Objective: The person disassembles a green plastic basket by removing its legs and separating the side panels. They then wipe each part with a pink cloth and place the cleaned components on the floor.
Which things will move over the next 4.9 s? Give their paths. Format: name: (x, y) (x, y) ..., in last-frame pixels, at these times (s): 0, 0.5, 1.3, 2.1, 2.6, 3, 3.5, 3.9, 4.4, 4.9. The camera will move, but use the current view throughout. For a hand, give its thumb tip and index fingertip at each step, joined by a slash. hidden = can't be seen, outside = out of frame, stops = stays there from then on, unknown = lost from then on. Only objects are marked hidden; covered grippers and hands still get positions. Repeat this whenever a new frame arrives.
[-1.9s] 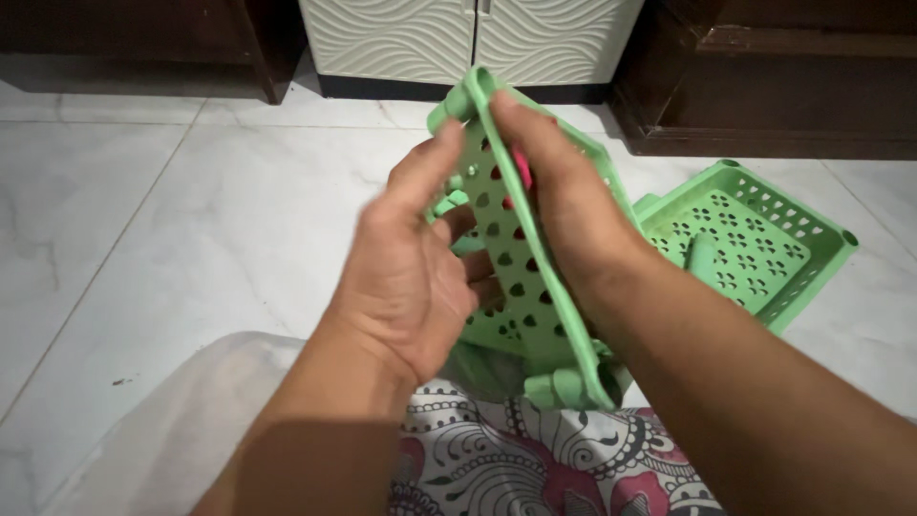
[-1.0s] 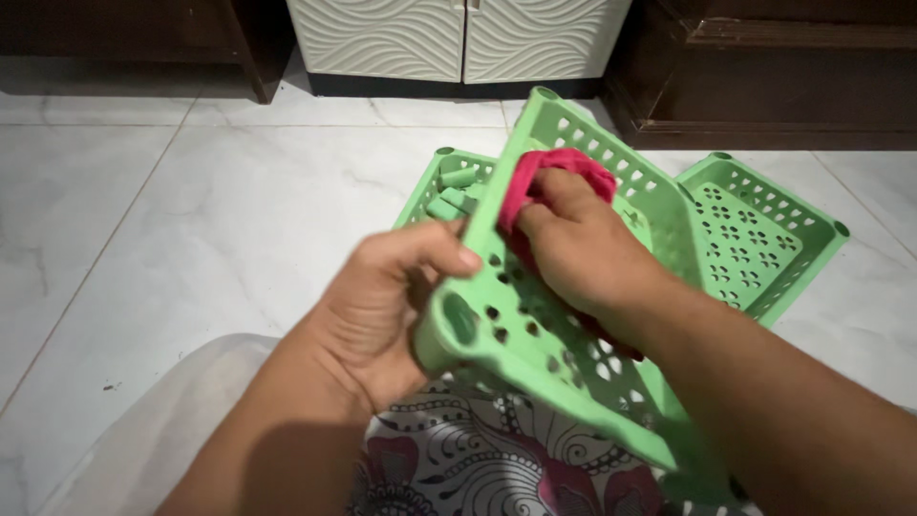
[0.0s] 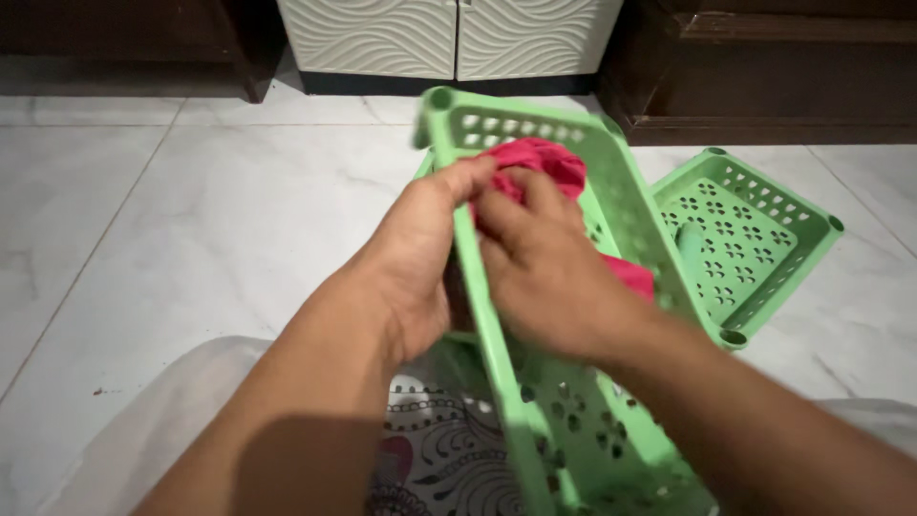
green perforated plastic tray: (573, 315) (599, 307) (607, 288) (536, 239) (553, 209) (554, 229) (513, 243) (522, 227) (546, 219) (585, 221)
pink cloth: (537, 186) (556, 149) (579, 131) (505, 154) (573, 136) (606, 208) (691, 226) (503, 170) (546, 146) (629, 144)
left hand: (490, 155)/(544, 195) (456, 128)/(523, 154) (461, 105)/(520, 131) (427, 51)/(532, 115) (477, 135)/(479, 155) (458, 221)/(449, 268) (469, 227)/(440, 248) (516, 206)/(494, 200) (565, 218)/(530, 191) (599, 253)/(547, 196)
right hand: (482, 239)/(469, 196) (481, 196)/(472, 141) (487, 178)/(488, 138) (461, 304)/(471, 175) (553, 134)/(538, 122) (636, 132)/(597, 160) (666, 166)/(712, 154) (513, 183)/(503, 182) (510, 178)/(536, 145) (599, 97)/(618, 54)

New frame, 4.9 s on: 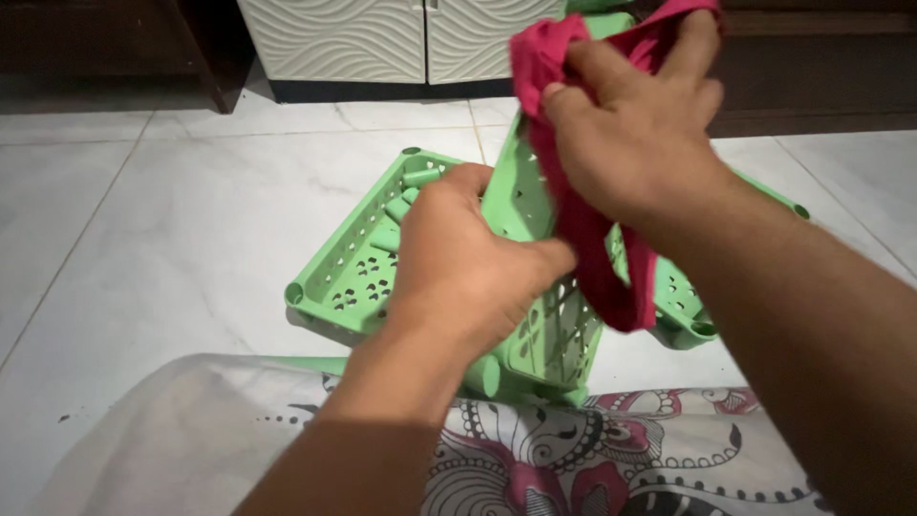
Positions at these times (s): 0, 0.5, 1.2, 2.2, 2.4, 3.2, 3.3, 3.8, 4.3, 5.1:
green perforated plastic tray: (545, 222) (533, 218) (548, 204) (529, 207) (536, 203) (539, 218) (560, 226) (516, 221) (548, 203) (563, 205)
pink cloth: (587, 143) (548, 119) (564, 113) (557, 161) (577, 171) (614, 158) (623, 95) (627, 172) (648, 141) (665, 176)
left hand: (558, 253)/(508, 198) (542, 230)/(511, 196) (552, 180)/(514, 181) (482, 75)/(509, 165) (517, 104)/(491, 212) (570, 31)/(562, 101) (569, 35)/(580, 107) outside/(572, 47) outside/(559, 46) outside
right hand: (554, 98)/(573, 55) (493, 148)/(510, 105) (514, 115)/(531, 45) (527, 126)/(532, 78) (563, 98)/(582, 37) (606, 71)/(610, 60) (609, 91)/(603, 69) (660, 86)/(669, 49) outside/(668, 1) outside/(629, 4)

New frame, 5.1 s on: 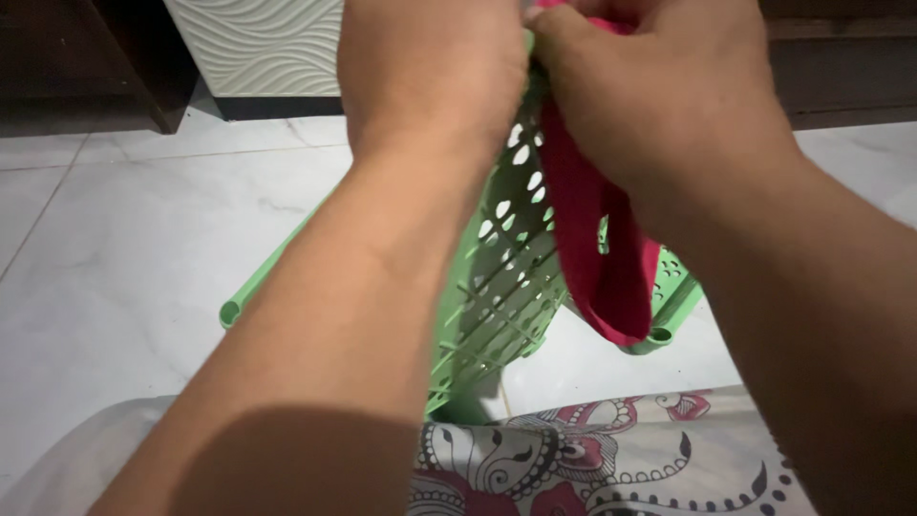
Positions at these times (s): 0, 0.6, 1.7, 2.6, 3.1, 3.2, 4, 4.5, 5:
green perforated plastic tray: (502, 229) (495, 243) (472, 254) (435, 222) (447, 220) (432, 208) (401, 220) (400, 224) (377, 223)
pink cloth: (595, 201) (574, 186) (568, 187) (508, 78) (547, 52) (584, 60) (503, 277) (543, 310) (478, 286)
left hand: outside/(485, 8) (431, 29)/(422, 87) (343, 67)/(374, 91) (490, 141)/(449, 74) (514, 111)/(490, 21) (477, 115)/outside (389, 11)/(367, 102) (364, 31)/(354, 109) (348, 32)/(351, 107)
right hand: (543, 9)/(546, 30) (567, 61)/(560, 61) (552, 62)/(553, 47) outside outside outside (513, 146)/(496, 127) (524, 147)/(523, 148) (482, 155)/(469, 129)

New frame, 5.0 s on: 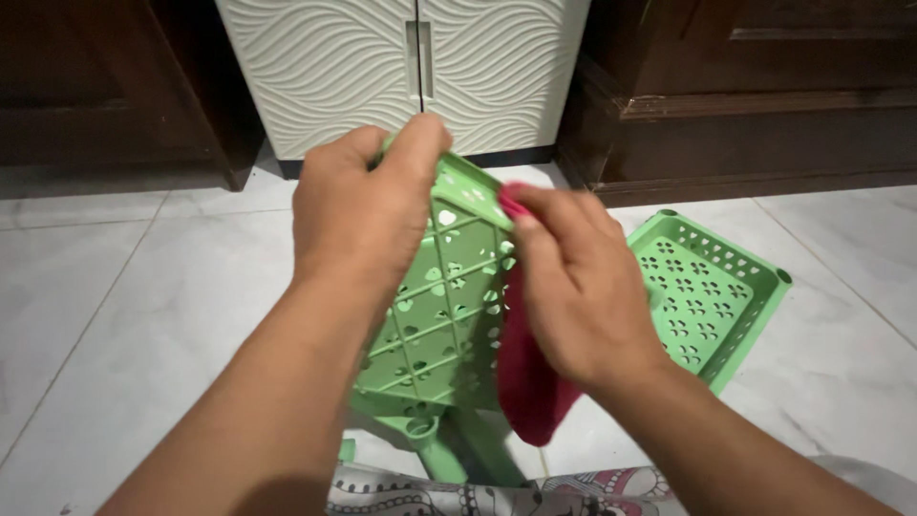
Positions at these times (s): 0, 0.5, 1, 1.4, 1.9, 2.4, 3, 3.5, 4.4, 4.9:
green perforated plastic tray: (444, 287) (454, 294) (467, 329) (479, 321) (481, 310) (458, 327) (478, 311) (454, 333) (446, 341) (458, 359)
pink cloth: (527, 344) (564, 367) (542, 352) (580, 346) (628, 307) (639, 336) (605, 273) (543, 312) (520, 297) (570, 329)
left hand: (434, 136)/(427, 189) (413, 139)/(402, 199) (393, 197)/(397, 248) (382, 205)/(393, 234) (342, 221)/(373, 235) (284, 298)/(322, 307) (540, 99)/(512, 131) (474, 116)/(449, 136) (446, 123)/(425, 138) (494, 117)/(453, 146)
right hand: (535, 229)/(522, 203) (571, 245)/(564, 229) (547, 275)/(543, 227) (599, 281)/(633, 242) (680, 243)/(698, 215) (640, 223)/(614, 234) (587, 176)/(603, 146) (561, 199)/(559, 205) (511, 209)/(509, 208) (509, 191)/(503, 187)

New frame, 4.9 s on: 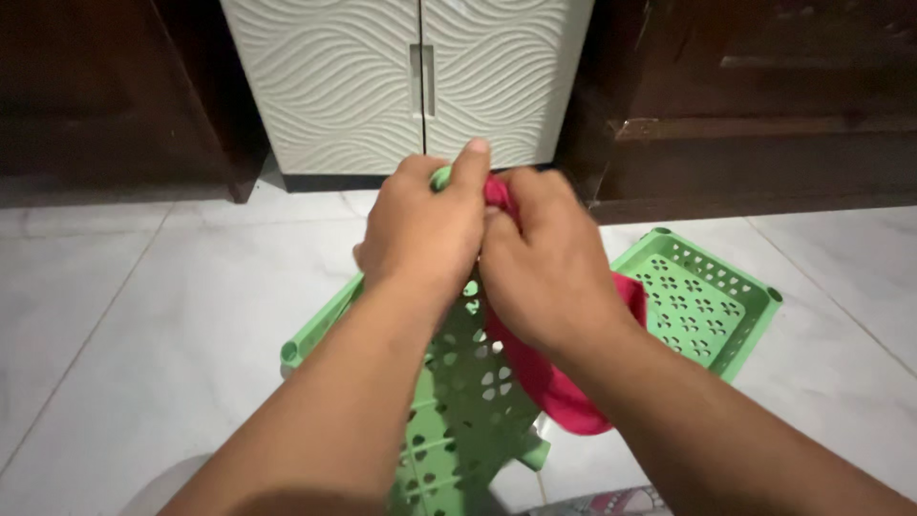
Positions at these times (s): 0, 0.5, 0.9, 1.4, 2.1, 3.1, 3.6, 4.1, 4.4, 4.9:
green perforated plastic tray: (451, 373) (446, 357) (452, 313) (443, 224) (451, 236) (461, 246) (454, 285) (455, 322) (436, 319) (332, 309)
pink cloth: (559, 344) (535, 316) (565, 219) (539, 266) (491, 230) (537, 248) (583, 260) (624, 273) (624, 274) (562, 347)
left hand: (485, 142)/(447, 167) (487, 178)/(438, 189) (457, 79)/(434, 112) (275, 48)/(304, 117) (335, 52)/(357, 88) (295, 141)/(337, 177) (244, 245)/(289, 286) (337, 288)/(348, 303) (386, 309)/(366, 336) (244, 332)/(297, 296)
right hand: (499, 212)/(494, 207) (542, 301)/(558, 251) (571, 239)/(586, 181) (554, 290)/(550, 248) (521, 228)/(502, 161) (513, 272)/(512, 201) (576, 273)/(589, 216) (612, 274)/(627, 260) (605, 285)/(618, 255) (583, 306)/(571, 316)

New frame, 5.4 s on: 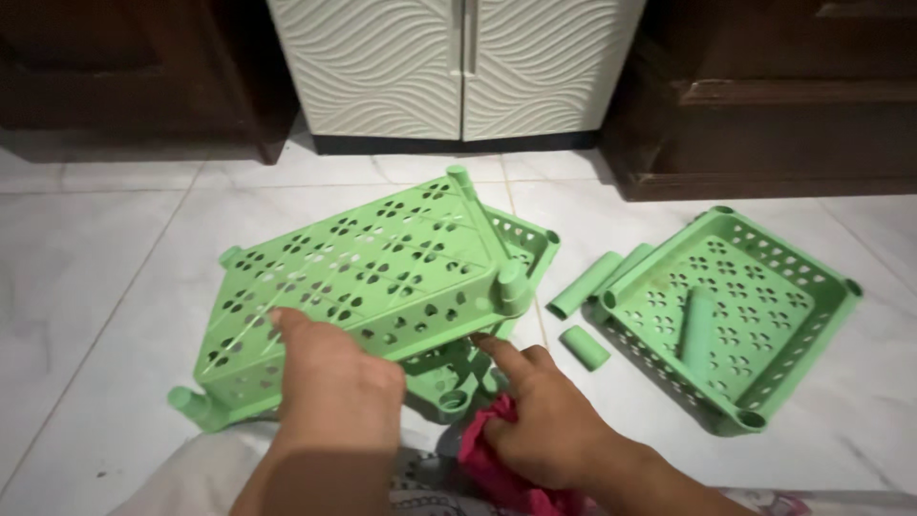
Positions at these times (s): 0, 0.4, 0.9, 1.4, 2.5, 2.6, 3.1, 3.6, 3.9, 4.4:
green perforated plastic tray: (358, 294) (348, 305) (354, 312) (355, 308) (290, 146) (328, 93) (265, 325) (282, 311) (288, 307) (329, 281)
pink cloth: (502, 459) (497, 424) (571, 430) (586, 437) (568, 442) stops
green perforated plastic tray: (451, 322) (442, 295) (517, 321) (534, 326) (496, 322) (491, 326) (495, 327) stops
left hand: (271, 311)/(333, 326) (262, 311)/(297, 326) (281, 319)/(319, 277) (333, 317)/(344, 311) (345, 210)/(253, 177) (356, 211)/(302, 154) (332, 336)/(359, 285) (318, 384)/(297, 320) (293, 355)/(274, 351) (359, 368)/(347, 339)
right hand: (491, 423)/(481, 334) (491, 371)/(497, 364) (565, 378)/(576, 379) (573, 387)/(588, 381) (559, 392)/(575, 390) (560, 398)/(574, 397) stops

